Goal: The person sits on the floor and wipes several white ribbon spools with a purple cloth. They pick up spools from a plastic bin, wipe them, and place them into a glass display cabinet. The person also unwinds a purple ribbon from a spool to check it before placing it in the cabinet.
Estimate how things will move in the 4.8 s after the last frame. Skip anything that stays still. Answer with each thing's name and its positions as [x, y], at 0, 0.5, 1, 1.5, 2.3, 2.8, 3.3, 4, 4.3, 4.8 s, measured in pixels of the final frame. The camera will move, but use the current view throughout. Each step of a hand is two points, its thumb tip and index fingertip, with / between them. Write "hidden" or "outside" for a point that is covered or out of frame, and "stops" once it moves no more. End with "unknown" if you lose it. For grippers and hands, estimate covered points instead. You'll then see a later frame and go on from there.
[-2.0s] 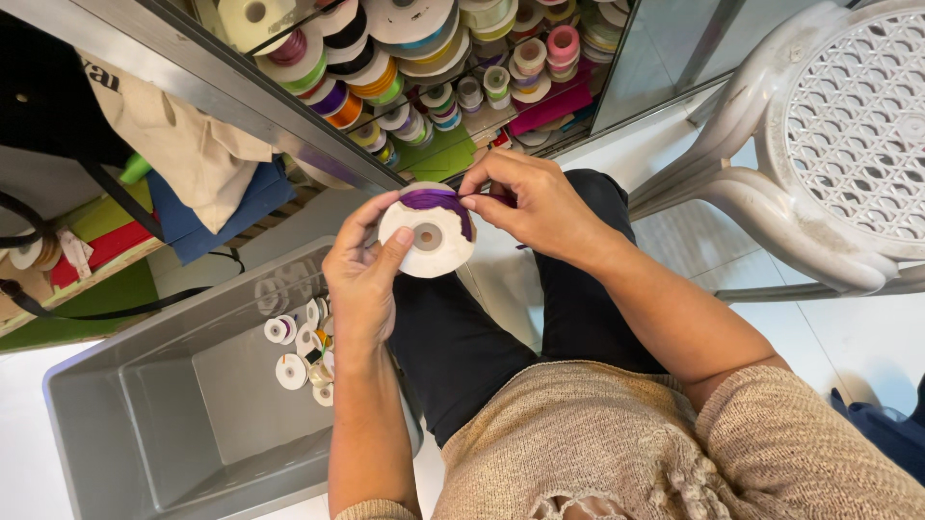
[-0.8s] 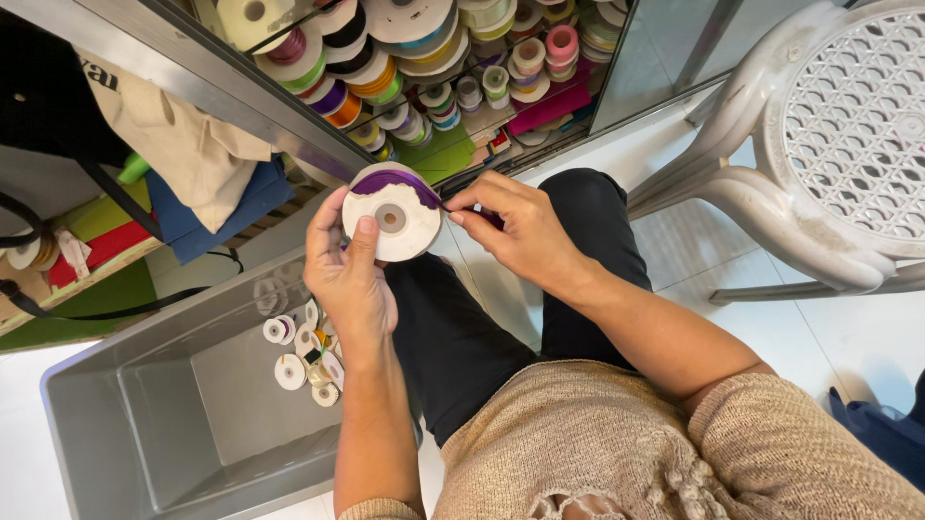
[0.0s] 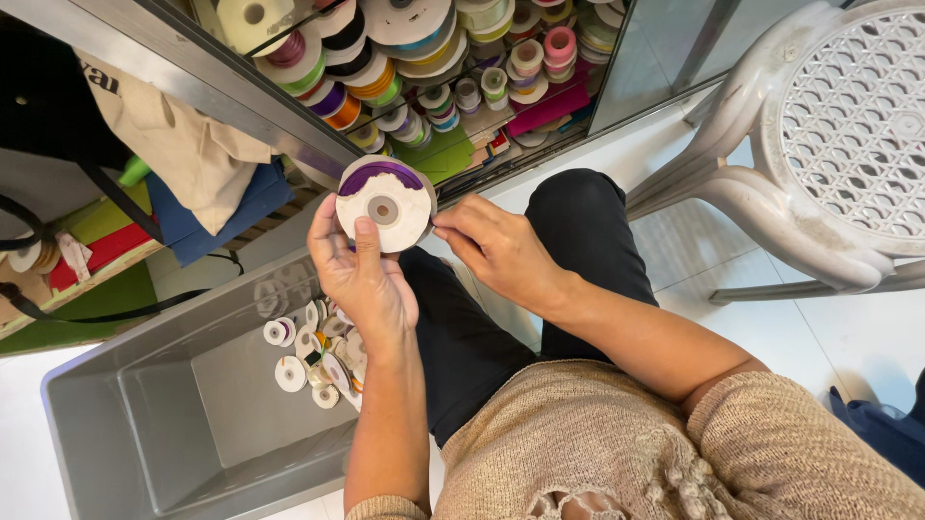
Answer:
white spool of purple ribbon: [384, 205] [366, 198] [377, 201] [411, 217] [426, 226] [413, 225] [412, 227] [384, 216] [390, 219] [411, 222]
left hand: [357, 215]/[328, 200] [336, 215]/[301, 194] [344, 219]/[310, 196] [392, 222]/[335, 190] [413, 240]/[403, 221] [399, 242]/[380, 223] [395, 247]/[368, 227] [377, 237]/[358, 232] [381, 238]/[364, 230] [412, 242]/[382, 225]
right hand: [439, 227]/[427, 227] [445, 220]/[428, 234] [440, 234]/[429, 216] [457, 207]/[455, 197] [469, 213]/[462, 202] [469, 211]/[457, 190] [457, 212]/[446, 191] [453, 227]/[438, 207] [443, 233]/[430, 210] [457, 218]/[455, 210]

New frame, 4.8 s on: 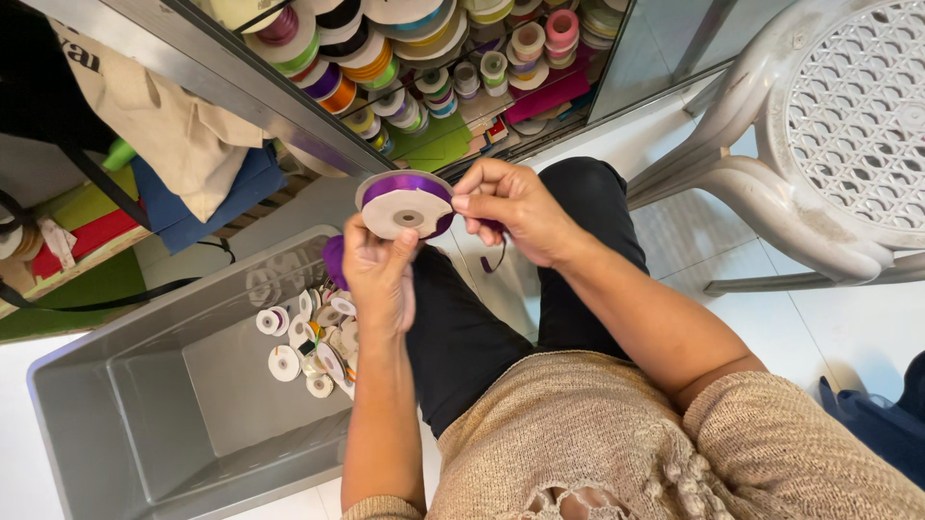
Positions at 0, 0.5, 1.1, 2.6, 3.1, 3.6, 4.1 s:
white spool of purple ribbon: [408, 208] [430, 235] [407, 230] [431, 230] [430, 224] [425, 225] [407, 223]
left hand: [409, 229]/[377, 211] [435, 248]/[417, 221] [401, 238]/[382, 222] [423, 244]/[403, 214] [412, 242]/[398, 223] [399, 241]/[380, 222] [379, 242]/[354, 227]

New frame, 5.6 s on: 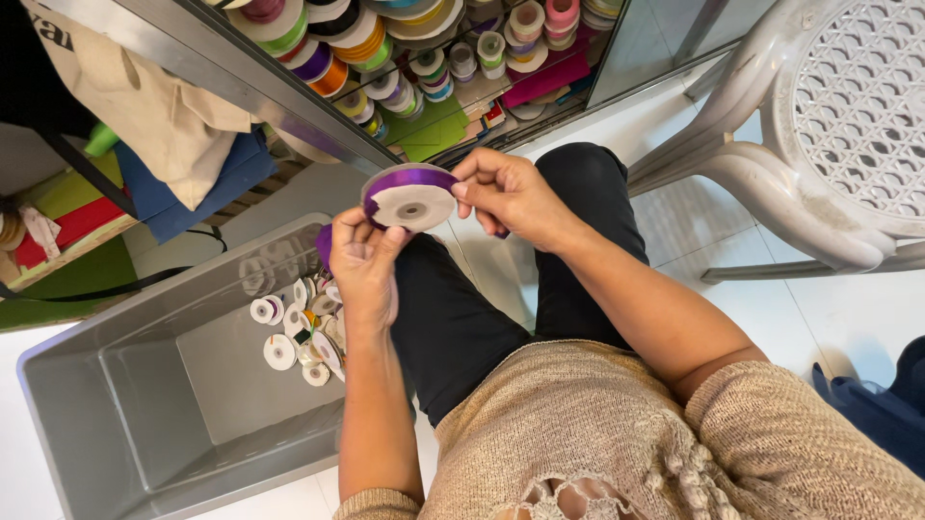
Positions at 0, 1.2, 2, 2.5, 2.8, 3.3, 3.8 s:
white spool of purple ribbon: [410, 199] [420, 217] [397, 217] [407, 217] [431, 220] [426, 216] [419, 217]
left hand: [397, 226]/[373, 212] [406, 234]/[392, 214] [381, 235]/[360, 219] [393, 233]/[375, 220] [422, 235]/[403, 207] [415, 233]/[401, 212] [398, 233]/[381, 211]
right hand: [455, 191]/[446, 184] [463, 193]/[443, 179] [455, 216]/[434, 199] [455, 208]/[445, 202] [460, 201]/[459, 200] [469, 196]/[453, 197] [464, 198]/[447, 191]

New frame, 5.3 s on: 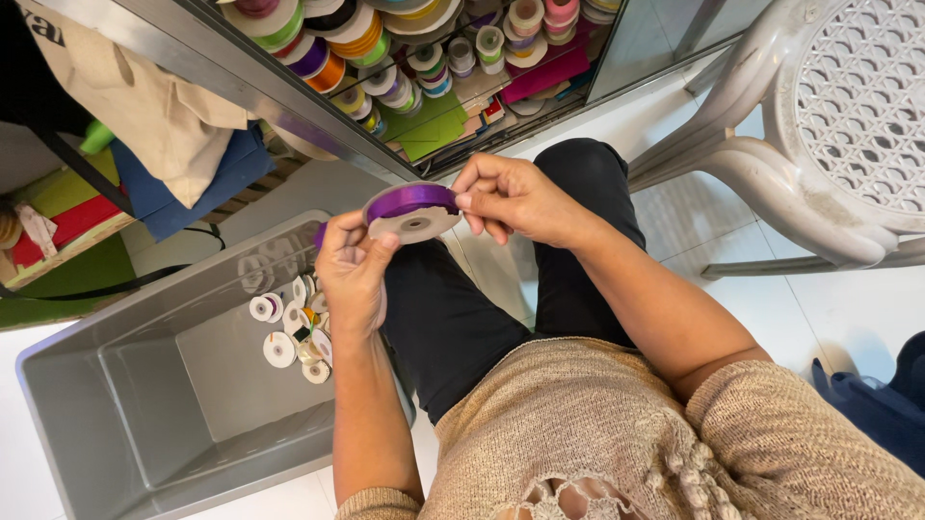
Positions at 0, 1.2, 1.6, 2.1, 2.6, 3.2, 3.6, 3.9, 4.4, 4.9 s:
white spool of purple ribbon: [412, 214] [422, 214] [421, 211] [428, 186] [433, 143] outside outside outside outside outside
left hand: [392, 232]/[373, 214] [404, 228]/[388, 207] [397, 225]/[378, 205] [406, 202]/[396, 190] [412, 159]/[404, 150] outside outside outside outside outside
right hand: [459, 202]/[451, 199] [465, 194]/[452, 191] [466, 200]/[453, 193] [479, 177]/[473, 152] [491, 129]/[489, 123] outside outside outside outside outside

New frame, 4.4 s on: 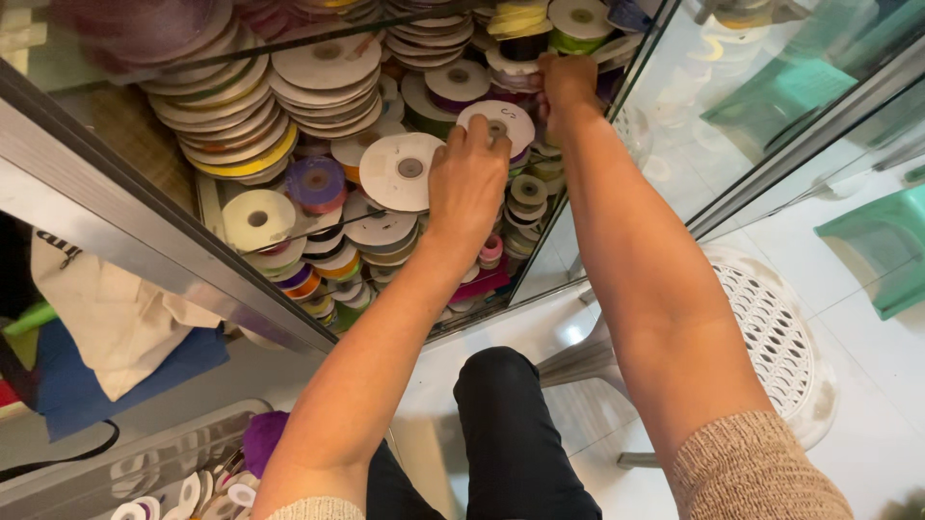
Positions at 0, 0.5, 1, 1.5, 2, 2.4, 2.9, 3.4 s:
white spool of purple ribbon: [496, 129] [507, 95] [525, 92] hidden hidden hidden hidden hidden
stack of black and white ribbon spools: [517, 65] [531, 57] [537, 50] [557, 44] [566, 46] [564, 43] [569, 49] [556, 54]
small yellow ribbon spool: [520, 17] [520, 17] outside outside [589, 6] outside outside outside
left hand: [482, 154]/[490, 144] [492, 135]/[501, 131] [512, 107]/[526, 81] [529, 18]/outside [559, 3]/outside outside outside [551, 9]/outside
right hand: [543, 61]/[542, 69] [555, 74]/[551, 69] [550, 61]/[548, 78] [559, 68]/[558, 80] [556, 69]/[558, 80] [558, 61]/[557, 77] [563, 67]/[559, 80] [556, 58]/[555, 75]

